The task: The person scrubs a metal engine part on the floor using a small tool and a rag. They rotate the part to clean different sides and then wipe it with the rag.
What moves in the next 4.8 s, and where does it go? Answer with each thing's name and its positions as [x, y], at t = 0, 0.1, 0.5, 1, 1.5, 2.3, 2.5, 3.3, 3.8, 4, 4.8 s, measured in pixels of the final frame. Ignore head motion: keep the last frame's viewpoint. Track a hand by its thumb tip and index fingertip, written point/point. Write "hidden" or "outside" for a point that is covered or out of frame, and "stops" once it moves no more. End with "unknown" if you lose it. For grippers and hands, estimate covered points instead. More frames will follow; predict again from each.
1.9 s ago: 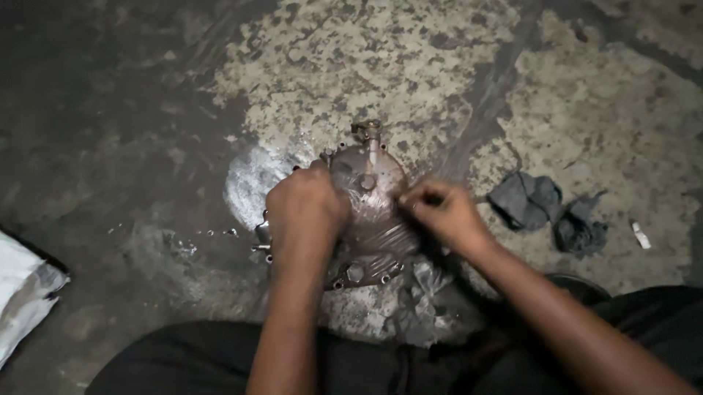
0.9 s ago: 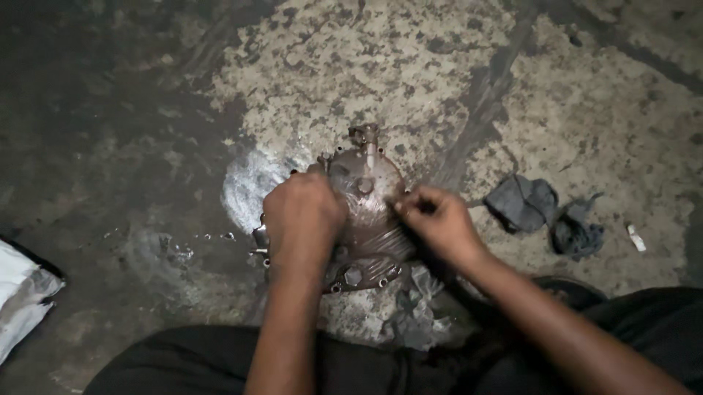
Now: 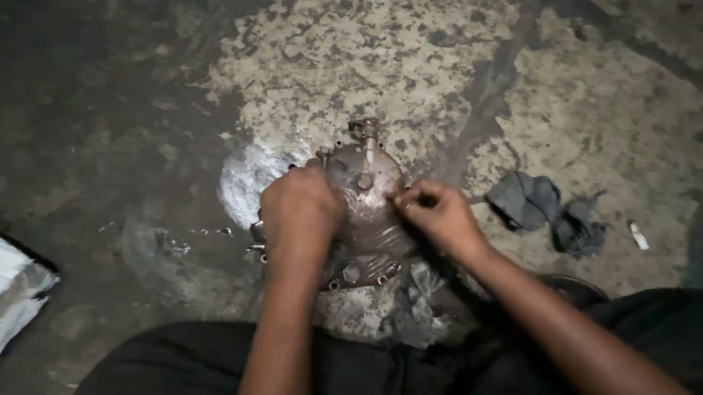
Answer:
metal engine cover: [350, 223] [351, 222] [350, 222] [349, 222] [348, 220] [352, 214] [351, 217] [348, 211] [351, 209] [350, 211] [350, 203]
small thin metal scraping tool: [397, 200] [400, 191] [395, 203] [394, 201] [389, 202] [416, 170] [416, 170] [401, 209] [393, 215] [391, 217] [411, 185]
left hand: [325, 176]/[317, 180] [325, 179]/[316, 179] [331, 178]/[319, 182] [325, 180]/[316, 184] [330, 180]/[317, 183] [324, 180]/[316, 181] [326, 183]/[315, 182] [327, 177]/[315, 178] [331, 184]/[316, 177] [332, 186]/[315, 172] [337, 201]/[317, 161]
right hand: [404, 206]/[405, 205] [404, 201]/[405, 200] [405, 206]/[404, 203] [403, 203]/[404, 204] [396, 207]/[398, 208] [421, 180]/[419, 176] [425, 175]/[421, 169] [409, 219]/[413, 209] [398, 228]/[397, 214] [399, 224]/[393, 208] [413, 187]/[421, 176]

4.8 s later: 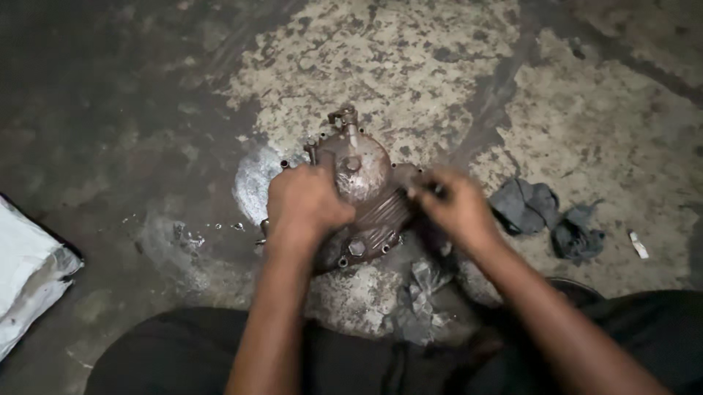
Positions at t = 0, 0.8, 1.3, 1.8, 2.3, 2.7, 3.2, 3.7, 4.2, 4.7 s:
small thin metal scraping tool: [411, 190] [394, 199] [406, 180] [379, 198] [378, 195] [382, 195] [384, 189] [384, 190] [385, 205] [390, 198]
left hand: [339, 203]/[321, 166] [345, 207]/[324, 166] [355, 208]/[327, 163] [351, 202]/[323, 169] [345, 205]/[326, 180] [340, 203]/[323, 165] [340, 207]/[323, 167] [339, 205]/[326, 161] [341, 203]/[327, 167] [342, 202]/[325, 167]
right hand: [413, 192]/[420, 182] [405, 195]/[404, 182] [406, 183]/[409, 178] [388, 210]/[388, 204] [387, 202]/[388, 202] [387, 204]/[392, 205] [386, 196]/[388, 195] [388, 196]/[387, 193] [393, 210]/[395, 209] [398, 203]/[400, 204]

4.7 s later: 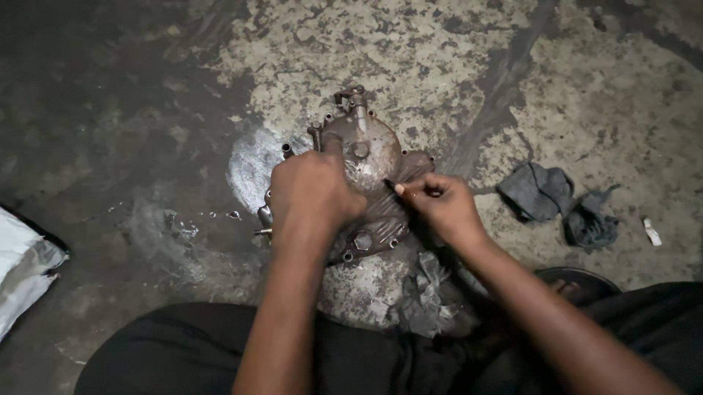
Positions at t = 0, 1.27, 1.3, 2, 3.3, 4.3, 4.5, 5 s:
metal engine cover: [357, 192] [354, 195] [356, 194] [354, 192] [358, 190] [345, 221] [351, 221] [353, 223]
small thin metal scraping tool: [393, 185] [446, 130] [446, 130] [390, 185] [390, 184] [426, 160] [422, 166] [414, 176]
left hand: [344, 190]/[327, 151] [348, 192]/[327, 152] [347, 190]/[327, 151] [375, 198]/[335, 136] [366, 198]/[332, 160] [330, 240]/[337, 163] [332, 219]/[340, 152] [339, 183]/[329, 153]
right hand: [401, 190]/[403, 191] [444, 138]/[453, 139] [446, 136]/[454, 138] [395, 197]/[394, 184] [400, 182]/[398, 175] [427, 166]/[429, 151] [421, 171]/[432, 151] [419, 180]/[411, 169]

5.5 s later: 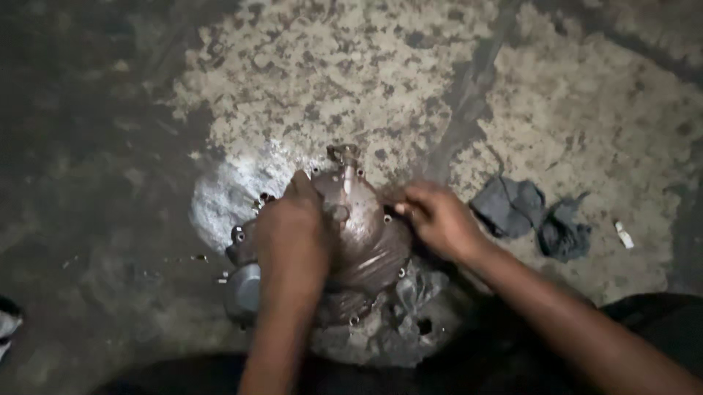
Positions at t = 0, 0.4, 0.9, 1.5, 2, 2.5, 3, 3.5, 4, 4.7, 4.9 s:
metal engine cover: [334, 256] [332, 267] [333, 262] [335, 269] [329, 265] [329, 259] [326, 257] [323, 270] stops
small thin metal scraping tool: [394, 202] [389, 211] [376, 192] [373, 195] [389, 179] [379, 189] [391, 177] [388, 202] [387, 206] [385, 224] [392, 220]
left hand: [317, 217]/[303, 189] [311, 225]/[302, 192] [315, 222]/[303, 195] [322, 226]/[295, 182] [325, 217]/[286, 184] [345, 223]/[290, 175] [345, 229]/[321, 162] [332, 245]/[338, 163] [334, 242]/[343, 166] [328, 239]/[338, 167] [329, 240]/[337, 168]
right hand: [397, 209]/[399, 201] [393, 206]/[390, 193] [384, 196]/[374, 189] [382, 193]/[373, 187] [393, 182]/[388, 170] [381, 192]/[377, 191] [394, 182]/[388, 173] [401, 212]/[400, 203] [404, 223]/[395, 218] [399, 235]/[387, 228] [396, 231]/[388, 225]

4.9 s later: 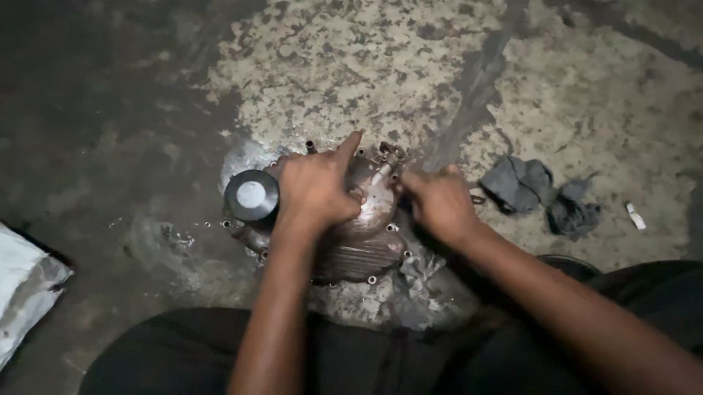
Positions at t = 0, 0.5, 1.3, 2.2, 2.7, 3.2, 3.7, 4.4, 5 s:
metal engine cover: [334, 226] [330, 225] [332, 226] [334, 226] [322, 231] [345, 245] [349, 239] [364, 214] [358, 231]
small thin metal scraping tool: [403, 184] [397, 178] [397, 179] [403, 174] [440, 165] [448, 164] hidden hidden hidden
left hand: [342, 199]/[350, 130] [339, 196]/[349, 132] [338, 197]/[349, 132] [344, 201]/[349, 130] [300, 188]/[263, 133] [313, 194]/[272, 178] [284, 170]/[252, 151] [406, 268]/[330, 167] [426, 313]/[417, 236]
right hand: [407, 195]/[399, 189] [415, 194]/[404, 182] [413, 194]/[406, 182] [419, 182]/[411, 169] [442, 177]/[447, 159] [450, 172]/[458, 163] [450, 161]/[445, 153] [427, 163]/[417, 167] [430, 170]/[420, 166]

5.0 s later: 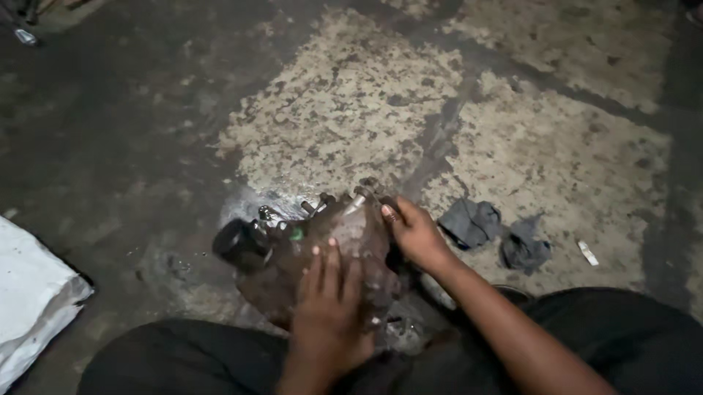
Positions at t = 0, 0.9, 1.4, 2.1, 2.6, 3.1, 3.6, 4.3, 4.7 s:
metal engine cover: [319, 258] [314, 231] [315, 236] [331, 241] [321, 223] [316, 229] [313, 232] [311, 225] [320, 229]
small thin metal scraping tool: hidden [372, 213] [369, 213] [386, 217] [376, 213] [361, 227] [374, 219] [380, 199] [387, 203]
left hand: [369, 329]/[352, 257] [325, 275]/[313, 212] [334, 272]/[315, 214] [340, 272]/[334, 211] [318, 275]/[307, 209] [323, 275]/[313, 210] [321, 278]/[308, 207] [319, 275]/[306, 214] [332, 278]/[319, 217]
right hand: [386, 211]/[382, 209] [390, 217]/[378, 210] [379, 222]/[378, 216] [391, 226]/[390, 220] [387, 227]/[378, 214] [381, 222]/[373, 215] [387, 228]/[377, 224] [392, 216]/[389, 210] [398, 215]/[396, 213]

